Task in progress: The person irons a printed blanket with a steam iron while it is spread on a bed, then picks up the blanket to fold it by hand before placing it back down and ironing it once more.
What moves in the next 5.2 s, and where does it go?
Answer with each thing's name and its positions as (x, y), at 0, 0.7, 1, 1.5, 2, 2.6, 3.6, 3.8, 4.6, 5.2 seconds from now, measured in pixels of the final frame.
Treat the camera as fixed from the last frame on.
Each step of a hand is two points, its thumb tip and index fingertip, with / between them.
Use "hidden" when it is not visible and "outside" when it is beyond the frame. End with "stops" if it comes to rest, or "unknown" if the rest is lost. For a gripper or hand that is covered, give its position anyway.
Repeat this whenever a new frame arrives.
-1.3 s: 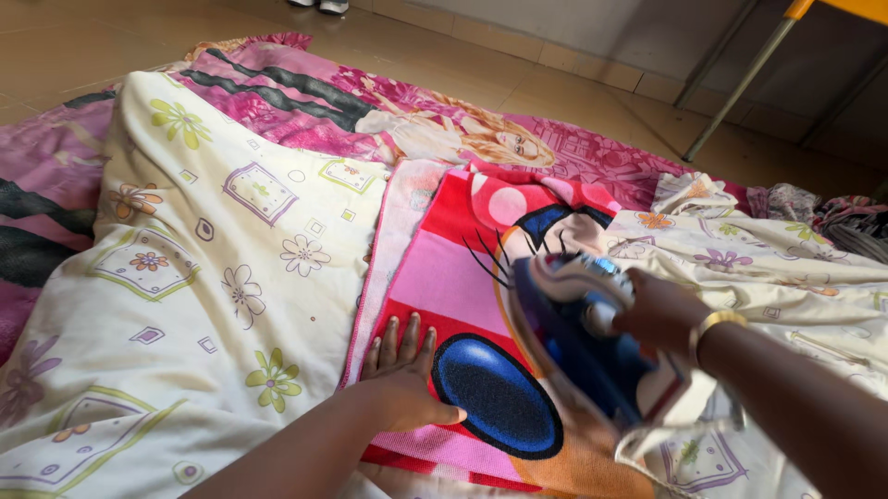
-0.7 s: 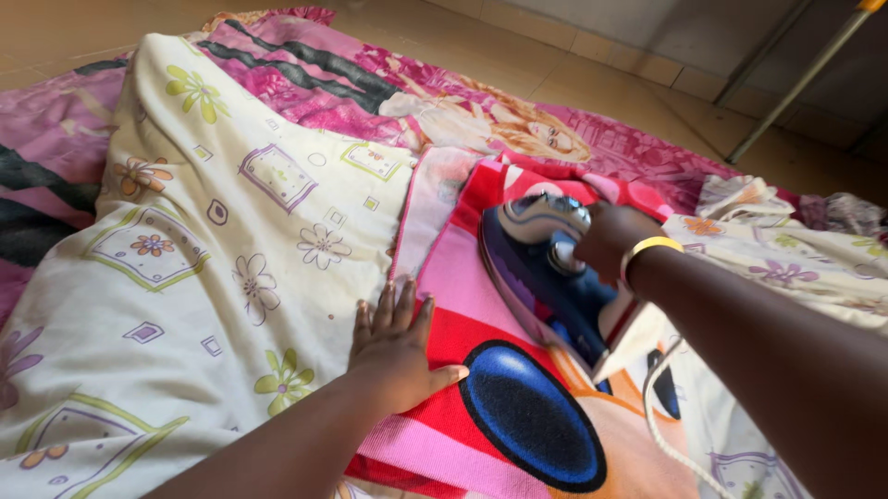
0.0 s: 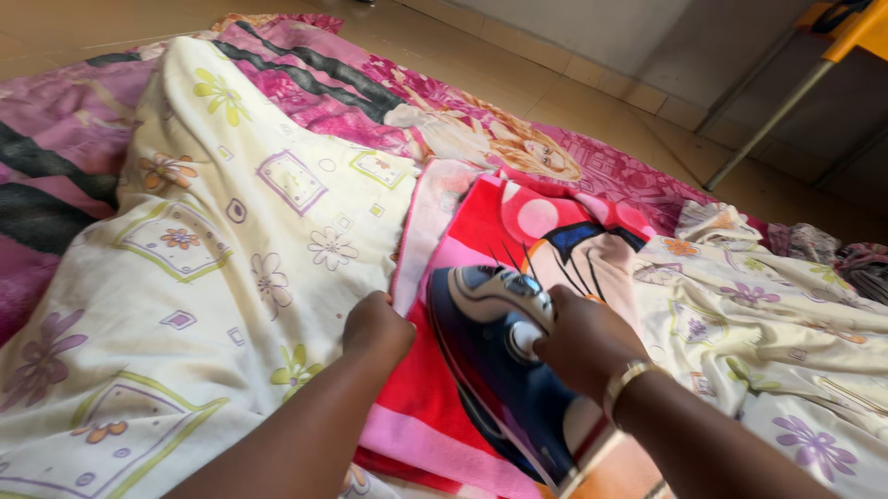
blue and white steam iron: (513, 363) (498, 354) (477, 378) (471, 342) (503, 424) (552, 459) (588, 477) (646, 459) (633, 389) (617, 347)
left hand: (407, 321)/(386, 295) (380, 307)/(374, 312) (368, 293)/(370, 305) (366, 267)/(361, 300) (368, 264)/(365, 298) (385, 278)/(386, 314) (394, 307)/(378, 325) (405, 321)/(382, 316) (417, 381)/(408, 315) (419, 312)/(402, 291)
right hand: (538, 346)/(552, 305) (522, 337)/(518, 284) (516, 372)/(520, 320) (498, 321)/(491, 267) (550, 417)/(522, 351) (621, 454)/(570, 386) (678, 480)/(616, 405) (733, 480)/(704, 408) (651, 371)/(674, 362) (620, 316)/(645, 346)

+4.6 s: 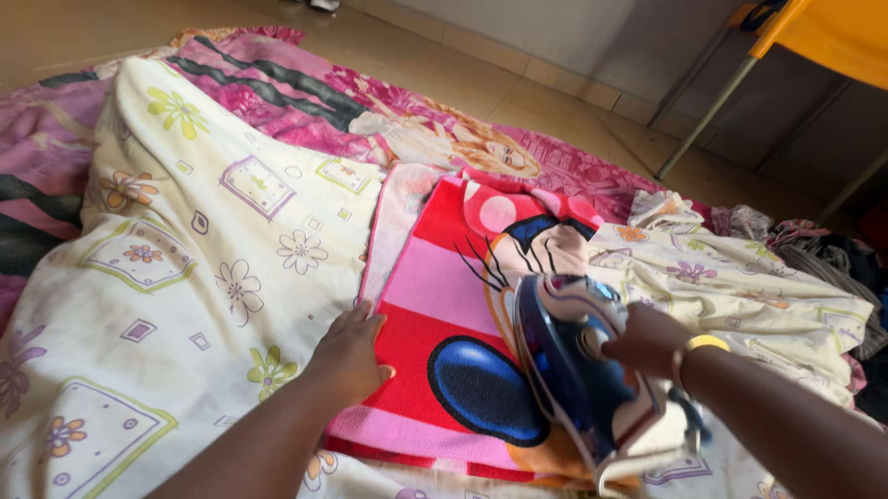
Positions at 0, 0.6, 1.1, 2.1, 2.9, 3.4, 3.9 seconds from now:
blue and white steam iron: (590, 363) (574, 327) (574, 362) (501, 363) (455, 317) (443, 321) (452, 350)
left hand: (391, 372)/(379, 311) (389, 307)/(373, 290) (357, 299)/(357, 290) (370, 291)/(357, 282) (359, 267)/(364, 284) (366, 262)/(373, 284) (360, 264)/(356, 276)
right hand: (603, 345)/(624, 336) (576, 298)/(599, 323) (582, 341)/(601, 327) (508, 338)/(527, 332) (461, 296)/(473, 288) (449, 298)/(468, 302) (459, 331)/(471, 317)

